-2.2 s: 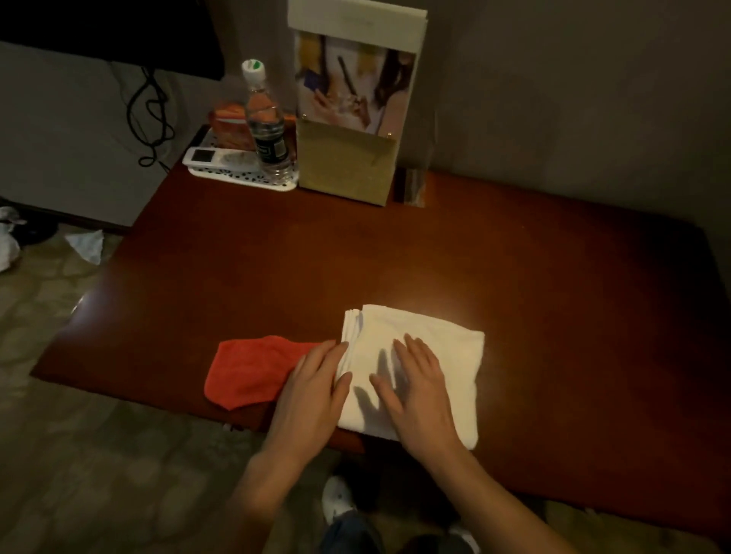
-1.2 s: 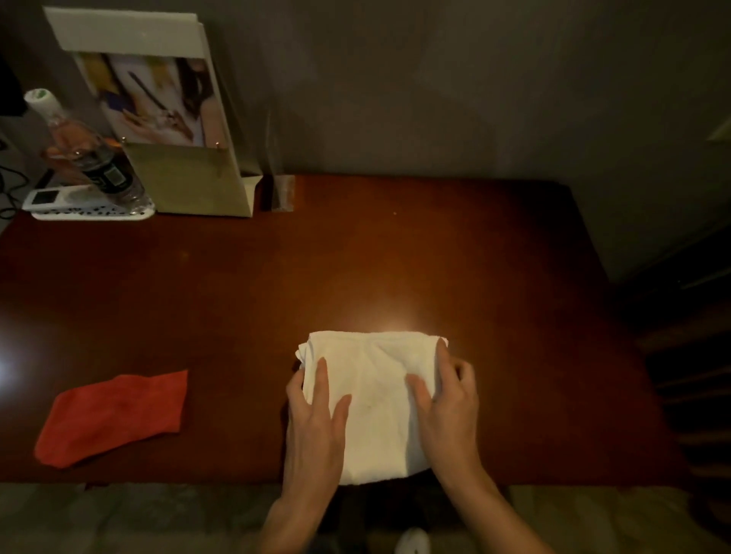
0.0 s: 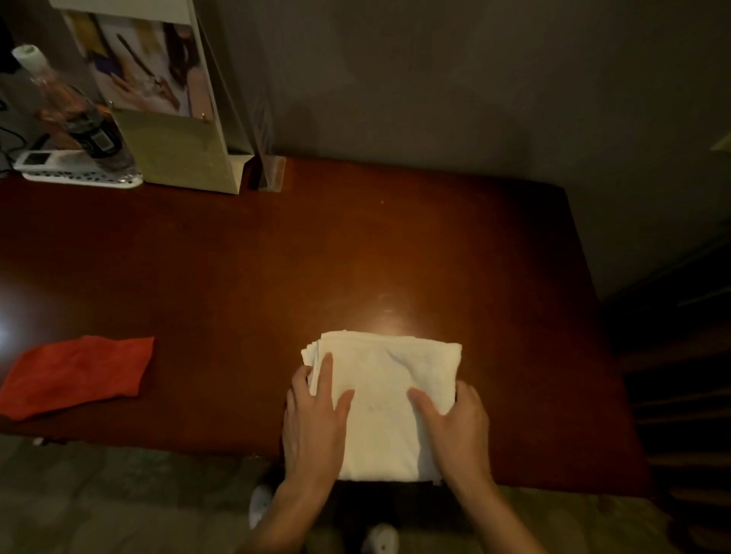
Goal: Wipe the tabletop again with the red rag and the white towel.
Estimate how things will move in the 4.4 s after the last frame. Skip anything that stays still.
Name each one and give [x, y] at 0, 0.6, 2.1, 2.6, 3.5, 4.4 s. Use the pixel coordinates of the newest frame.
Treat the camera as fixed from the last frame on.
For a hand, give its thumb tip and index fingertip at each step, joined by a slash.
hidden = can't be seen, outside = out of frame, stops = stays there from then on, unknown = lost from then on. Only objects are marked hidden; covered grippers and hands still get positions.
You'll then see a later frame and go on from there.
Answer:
folded white towel: [383, 406] [380, 398] [383, 384] [382, 332] [386, 322] [389, 302]
left hand: [350, 386]/[323, 346] [369, 384]/[350, 353] [381, 372]/[358, 343] [379, 323]/[356, 299] [383, 317]/[361, 295] [386, 292]/[365, 277]
right hand: [411, 385]/[436, 377] [389, 384]/[409, 348] [395, 378]/[406, 350] [391, 321]/[403, 294] [399, 314]/[409, 292] [402, 295]/[410, 276]

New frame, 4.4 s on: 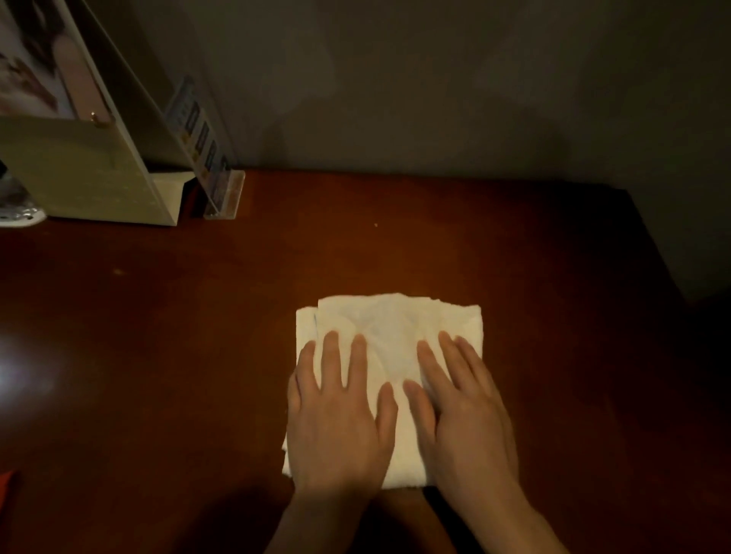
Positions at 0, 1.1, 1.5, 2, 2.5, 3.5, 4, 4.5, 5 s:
folded white towel: [391, 388] [386, 290] [391, 229] [396, 259] [408, 210] [454, 428] [452, 424] [466, 545] outside
left hand: [384, 374]/[354, 343] [383, 278]/[355, 253] [387, 219]/[366, 196] [395, 249]/[369, 228] [408, 200]/[386, 179] [458, 416]/[413, 370] [464, 421]/[415, 375] [475, 535]/[421, 464] outside
right hand: [410, 376]/[421, 340] [411, 281]/[418, 258] [412, 213]/[419, 199] [423, 244]/[429, 228] [436, 199]/[437, 186] [490, 411]/[488, 375] [486, 419]/[490, 385] [502, 530]/[500, 474] outside

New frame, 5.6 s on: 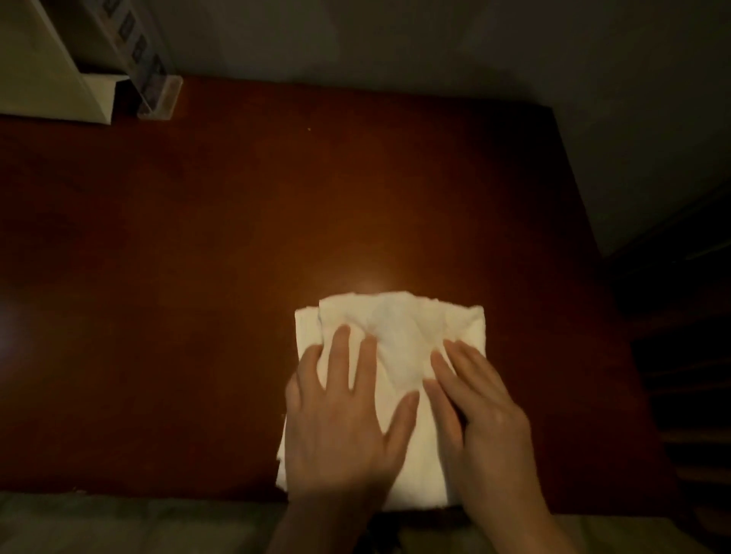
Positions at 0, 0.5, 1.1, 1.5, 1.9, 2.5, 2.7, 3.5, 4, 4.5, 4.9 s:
folded white towel: [391, 399] [401, 289] [405, 227] [403, 288] [405, 205] [403, 155] [402, 175] [420, 137] [456, 121] [472, 164] [485, 145]
left hand: [409, 382]/[366, 343] [408, 275]/[374, 246] [411, 214]/[379, 191] [409, 273]/[372, 253] [408, 191]/[379, 174] [406, 146]/[381, 130] [410, 168]/[379, 152] [431, 125]/[400, 116] [464, 111]/[437, 101] [487, 154]/[451, 145] [497, 133]/[464, 123]
right hand: [430, 389]/[435, 353] [439, 276]/[440, 256] [439, 219]/[442, 202] [439, 278]/[445, 258] [435, 196]/[443, 186] [431, 148]/[436, 135] [435, 174]/[440, 160] [450, 132]/[452, 126] [485, 111]/[484, 109] [506, 148]/[502, 148] [514, 138]/[516, 134]

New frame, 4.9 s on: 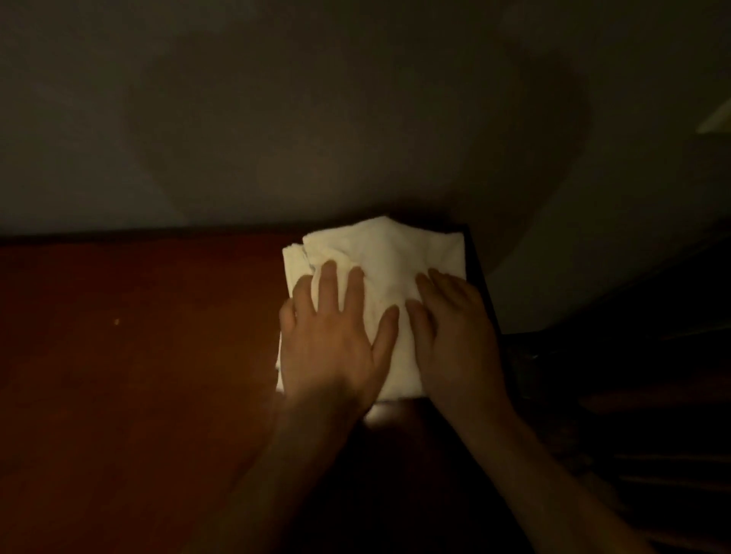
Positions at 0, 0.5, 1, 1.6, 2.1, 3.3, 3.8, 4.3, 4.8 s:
folded white towel: [378, 312] [404, 272] [417, 361] [413, 447] [364, 346] [451, 551] outside [434, 507] outside
left hand: [386, 308]/[348, 277] [417, 272]/[379, 243] [441, 364]/[390, 317] [426, 450]/[372, 392] [374, 351]/[329, 308] [471, 545]/[400, 462] outside [453, 536]/[387, 454] outside
right hand: [415, 303]/[421, 283] [442, 256]/[445, 248] [453, 335]/[452, 320] [458, 436]/[454, 393] [398, 344]/[399, 307] [500, 530]/[496, 469] outside [480, 518]/[484, 463] outside

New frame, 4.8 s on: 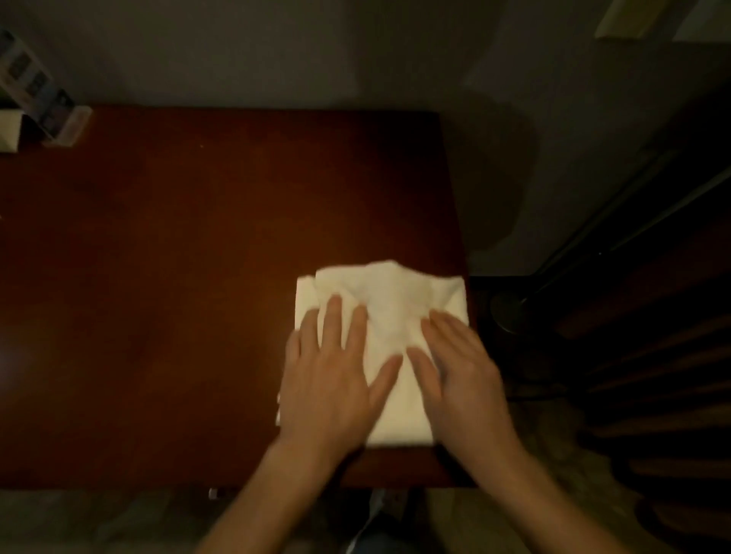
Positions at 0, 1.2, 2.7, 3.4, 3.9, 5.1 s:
folded white towel: [382, 354] [397, 254] [406, 288] [367, 434] [95, 335] outside
left hand: [393, 350]/[354, 312] [409, 248]/[375, 216] [417, 295]/[376, 262] [319, 386]/[283, 334] [34, 299]/[3, 246] outside
right hand: [415, 350]/[423, 325] [431, 243]/[436, 223] [440, 296]/[457, 270] [401, 396]/[456, 354] [140, 301]/[216, 258] outside

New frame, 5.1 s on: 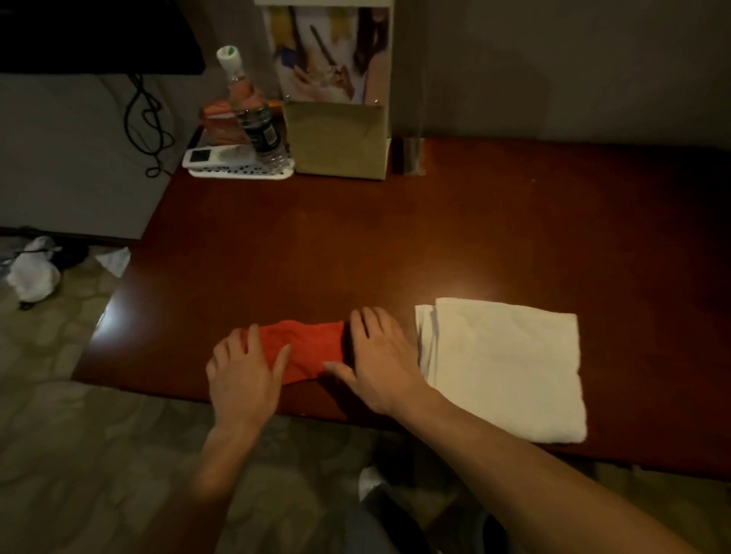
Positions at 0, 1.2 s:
red rag: [292, 352] [488, 365]
left hand: [284, 344]/[249, 330] [488, 354]/[470, 338]
right hand: [320, 354]/[351, 305] [532, 348]/[550, 358]

